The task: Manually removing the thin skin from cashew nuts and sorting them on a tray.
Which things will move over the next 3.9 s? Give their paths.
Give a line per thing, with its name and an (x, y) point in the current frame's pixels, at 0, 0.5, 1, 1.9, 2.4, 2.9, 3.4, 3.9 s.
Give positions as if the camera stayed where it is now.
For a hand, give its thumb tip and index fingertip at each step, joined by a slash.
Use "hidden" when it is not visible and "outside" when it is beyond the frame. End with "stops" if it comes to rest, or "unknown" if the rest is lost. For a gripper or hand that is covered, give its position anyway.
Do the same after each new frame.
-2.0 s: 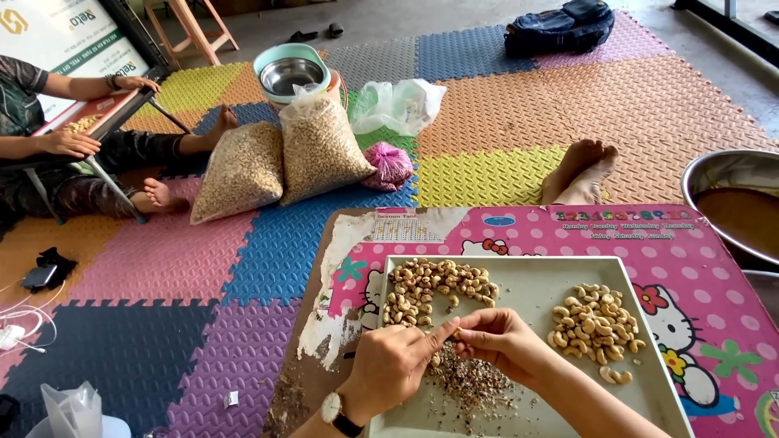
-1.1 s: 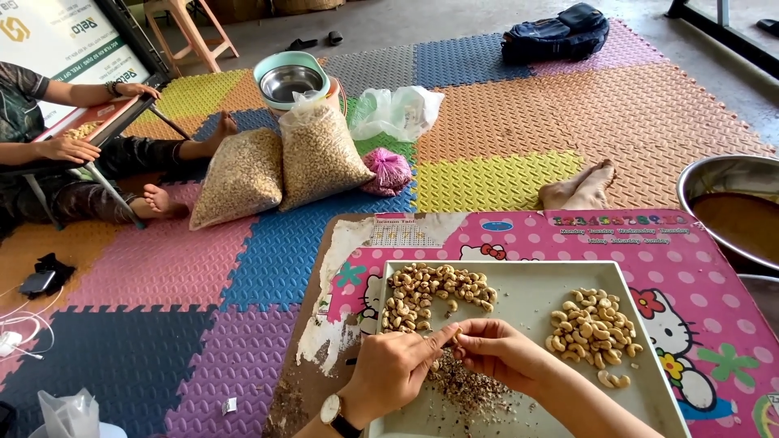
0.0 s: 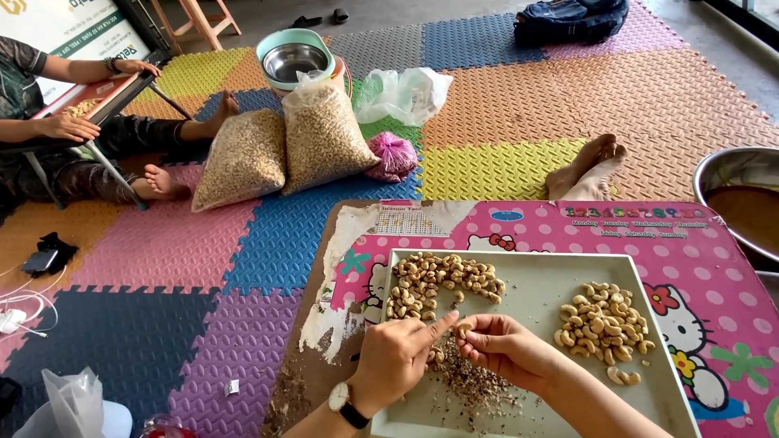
small black peeling knife: hidden (447, 339) (423, 330) (412, 326) (412, 314) hidden hidden hidden
cashew nut: hidden hidden hidden hidden hidden (466, 318) (474, 329) (478, 329)
left hand: (429, 337)/(456, 313) (439, 343)/(465, 317) (435, 331)/(443, 300) (425, 329)/(422, 337) (428, 324)/(429, 296) (435, 339)/(457, 310) (442, 348)/(469, 314) (439, 353)/(471, 319)
right hand: (470, 335)/(462, 334) (473, 334)/(463, 330) (464, 344)/(453, 330) (504, 289)/(493, 277) (474, 281)/(467, 276) (473, 331)/(464, 309) (484, 334)/(473, 318) (486, 331)/(477, 319)

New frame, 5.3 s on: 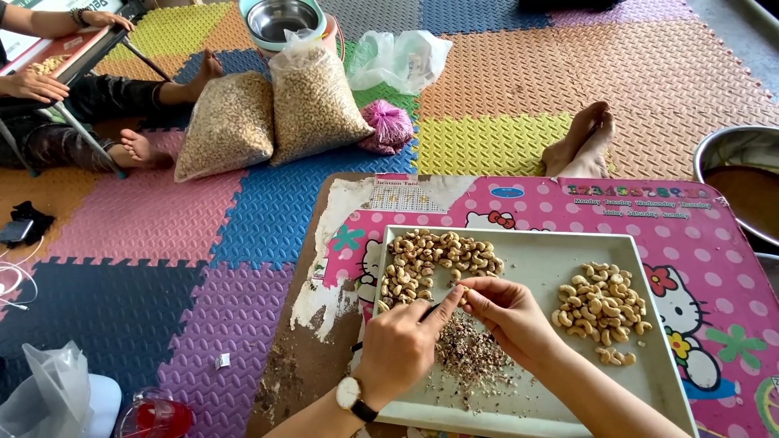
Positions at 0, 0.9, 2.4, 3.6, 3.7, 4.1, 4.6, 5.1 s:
right hand: (474, 298)/(463, 283) (466, 315)/(463, 283) (465, 312)/(458, 294) (470, 315)/(459, 292) stops

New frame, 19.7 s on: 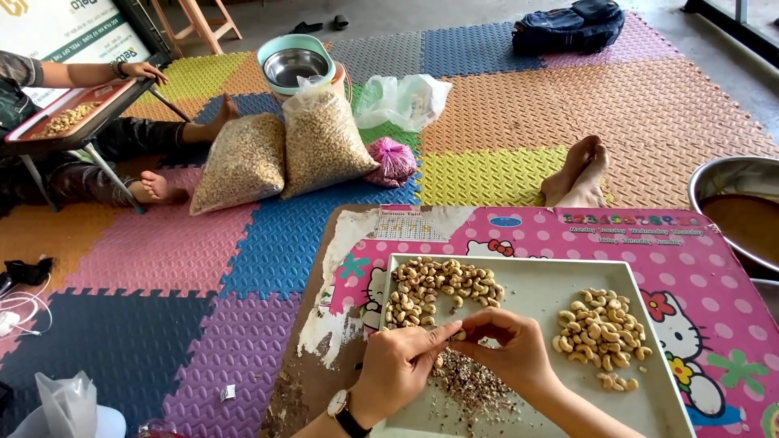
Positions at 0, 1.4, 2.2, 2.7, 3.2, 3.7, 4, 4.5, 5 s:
left hand: (440, 348)/(462, 323) (435, 343)/(461, 318) (434, 345)/(460, 314) (437, 347)/(462, 316) (433, 342)/(459, 311) (434, 336)/(460, 311) (428, 337)/(454, 310) (437, 343)/(458, 312) (440, 346)/(457, 306)
right hand: (460, 349)/(461, 327) (461, 347)/(461, 322) (468, 339)/(458, 319) (472, 340)/(459, 325) (472, 335)/(460, 324) (473, 334)/(461, 324) (468, 339)/(462, 323) (474, 330)/(467, 313) (473, 329)/(465, 312)

